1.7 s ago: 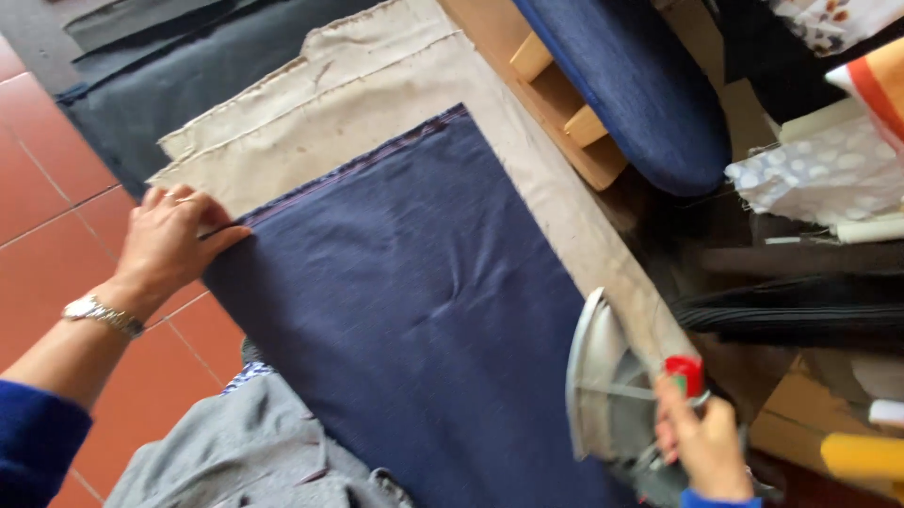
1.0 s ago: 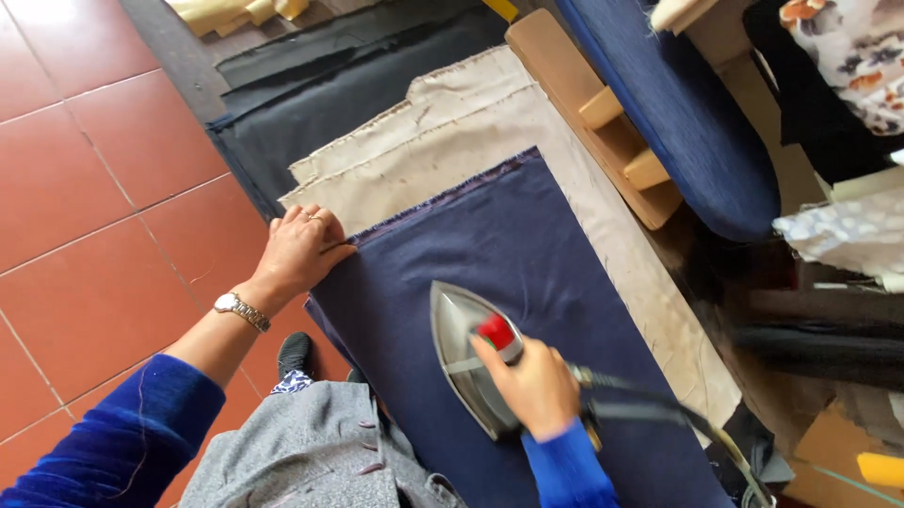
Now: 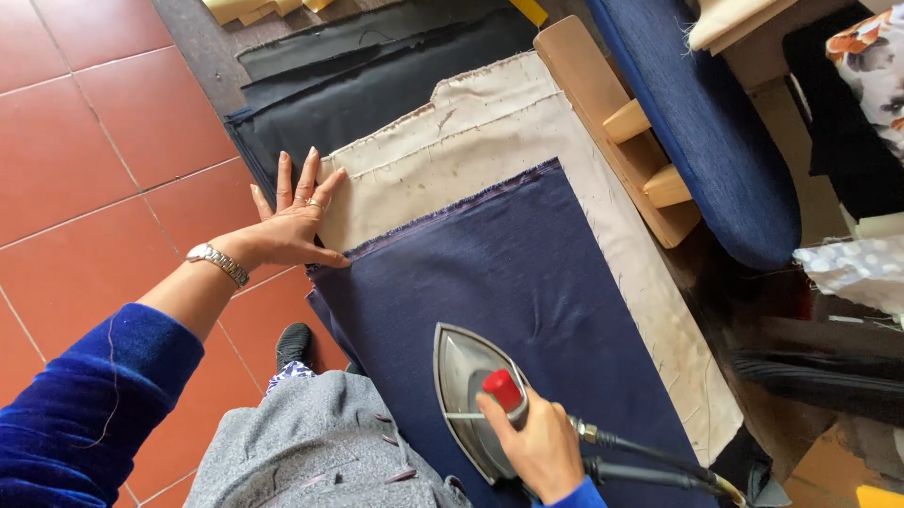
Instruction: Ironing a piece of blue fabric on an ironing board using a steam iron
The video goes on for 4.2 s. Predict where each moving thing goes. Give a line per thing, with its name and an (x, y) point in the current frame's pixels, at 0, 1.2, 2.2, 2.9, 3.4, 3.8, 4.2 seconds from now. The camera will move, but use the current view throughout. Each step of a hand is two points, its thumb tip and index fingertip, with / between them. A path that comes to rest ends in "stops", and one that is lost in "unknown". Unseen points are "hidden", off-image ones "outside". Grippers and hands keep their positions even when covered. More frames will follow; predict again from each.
steam iron with red knob: (487, 399) (476, 371) (431, 314) (514, 392) (541, 430) (525, 302) (528, 221)
right hand: (480, 397)/(504, 413) (472, 357)/(489, 364) (418, 301)/(462, 312) (514, 384)/(536, 411) (546, 430)/(562, 454) (526, 288)/(544, 312) (523, 185)/(550, 227)

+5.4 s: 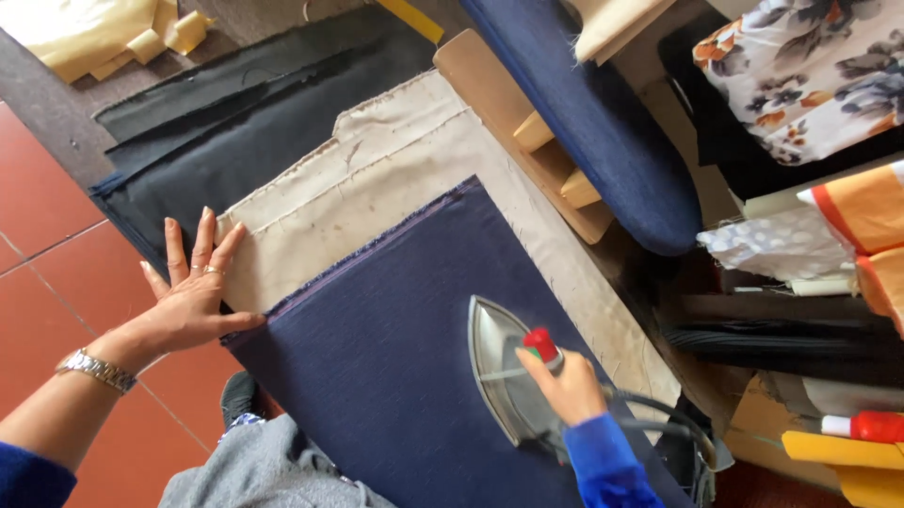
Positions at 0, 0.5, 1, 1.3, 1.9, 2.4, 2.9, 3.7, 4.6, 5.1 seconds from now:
steam iron with red knob: (520, 371) (491, 230) (484, 275) (465, 326) (473, 206) (442, 334) (483, 260) (602, 388) (580, 397) (508, 263)
left hand: (260, 324)/(243, 229) (260, 324)/(244, 228) (317, 280)/(301, 221) (313, 280)/(304, 227) (305, 284)/(302, 232) stops
right hand: (521, 354)/(545, 383) (487, 187)/(511, 211) (470, 269)/(497, 284) (485, 328)/(488, 326) (487, 204)/(497, 200) (458, 341)/(467, 329) (507, 252)/(515, 248) (618, 385)/(626, 390) (600, 405)/(606, 408) (526, 257)/(536, 261)

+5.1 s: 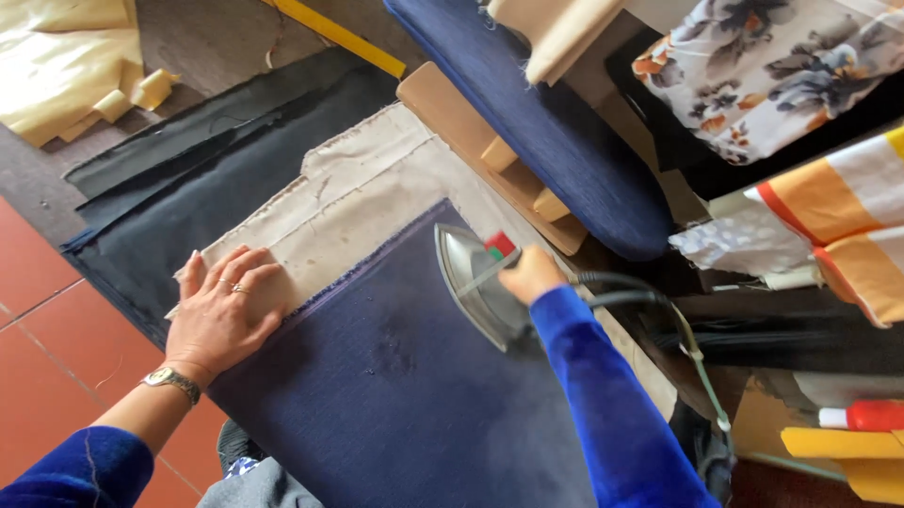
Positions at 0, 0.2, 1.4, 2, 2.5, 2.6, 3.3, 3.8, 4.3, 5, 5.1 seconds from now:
steam iron with red knob: (484, 281) (474, 245) (355, 384) (465, 259) (413, 327) (399, 349) (508, 309) (482, 434) (615, 451) outside outside
right hand: (501, 274)/(512, 277) (485, 240)/(501, 230) (371, 387)/(394, 370) (488, 246)/(490, 241) (432, 325)/(436, 311) (424, 350)/(431, 335) (529, 300)/(538, 299) (511, 439)/(522, 438) (634, 452)/(659, 454) outside outside

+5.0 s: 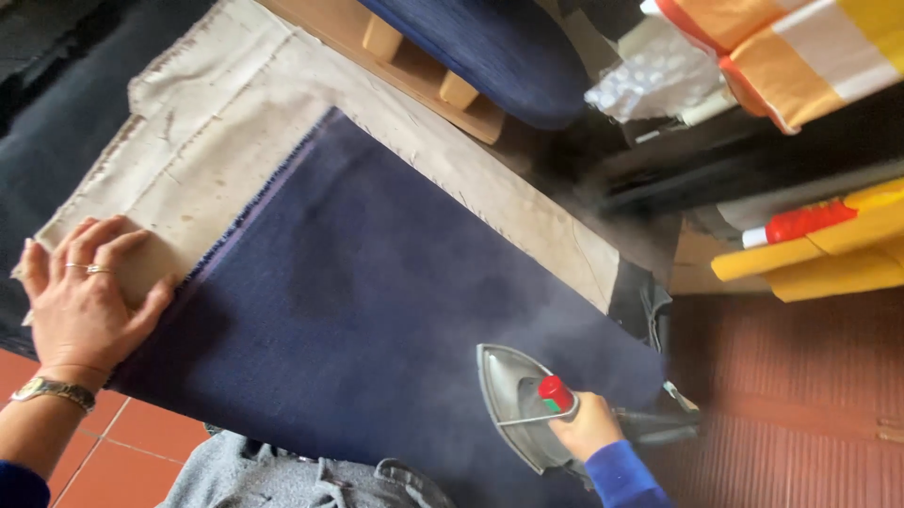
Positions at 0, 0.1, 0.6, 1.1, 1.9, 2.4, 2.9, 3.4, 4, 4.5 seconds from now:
steam iron with red knob: (531, 406) (517, 387) (498, 248) (423, 336) (380, 173) (319, 305) (330, 207) (422, 204) (461, 331) (317, 253)
left hand: (172, 284)/(141, 236) (172, 284)/(140, 237) (161, 289)/(134, 242) (166, 293)/(138, 244) (170, 292)/(141, 248) (170, 289)/(141, 248) (165, 289)/(140, 247) (164, 292)/(138, 251) (154, 295)/(127, 250) (165, 291)/(138, 249)
right hand: (553, 413)/(560, 421) (539, 394)/(549, 402) (516, 240)/(524, 242) (450, 334)/(458, 332) (396, 168)/(402, 170) (343, 305)/(353, 293) (353, 190)/(361, 180) (435, 203)/(448, 194) (479, 333)/(485, 339) (316, 245)/(344, 243)

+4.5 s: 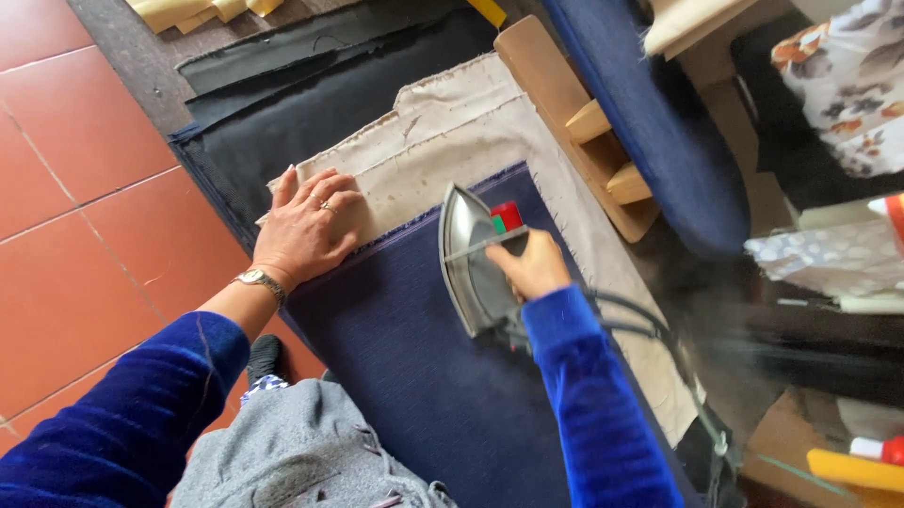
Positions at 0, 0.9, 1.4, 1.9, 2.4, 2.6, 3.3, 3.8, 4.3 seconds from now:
steam iron with red knob: (483, 261) (472, 380) outside (606, 436) (611, 372) (625, 392) (568, 279) (560, 319) (659, 507)
left hand: (359, 237)/(357, 198) (384, 248)/(395, 210) (409, 255)/(430, 219) (403, 259)/(422, 219) (400, 258)/(420, 219) (403, 257)/(420, 219) (402, 255)/(424, 216) (401, 255)/(427, 217) (398, 250)/(420, 219)
right hand: (488, 255)/(505, 263) (492, 398)/(499, 389) outside (627, 443)/(633, 448) (635, 373)/(639, 378) (648, 397)/(653, 399) (586, 273)/(593, 279) (584, 324)/(586, 324) outside

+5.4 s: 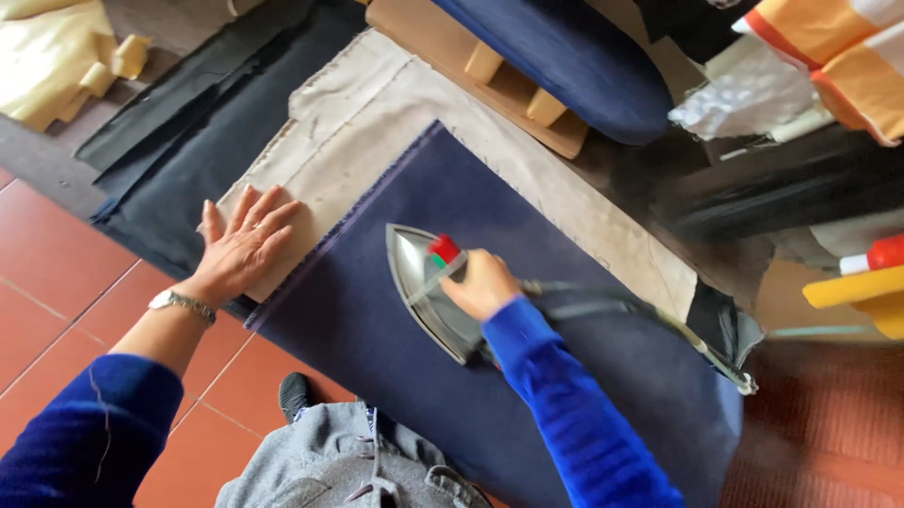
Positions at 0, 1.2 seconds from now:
steam iron with red knob: (439, 291) (639, 376)
left hand: (290, 229)/(299, 199) (323, 253)/(298, 203)
right hand: (446, 281)/(455, 274) (657, 381)/(666, 384)

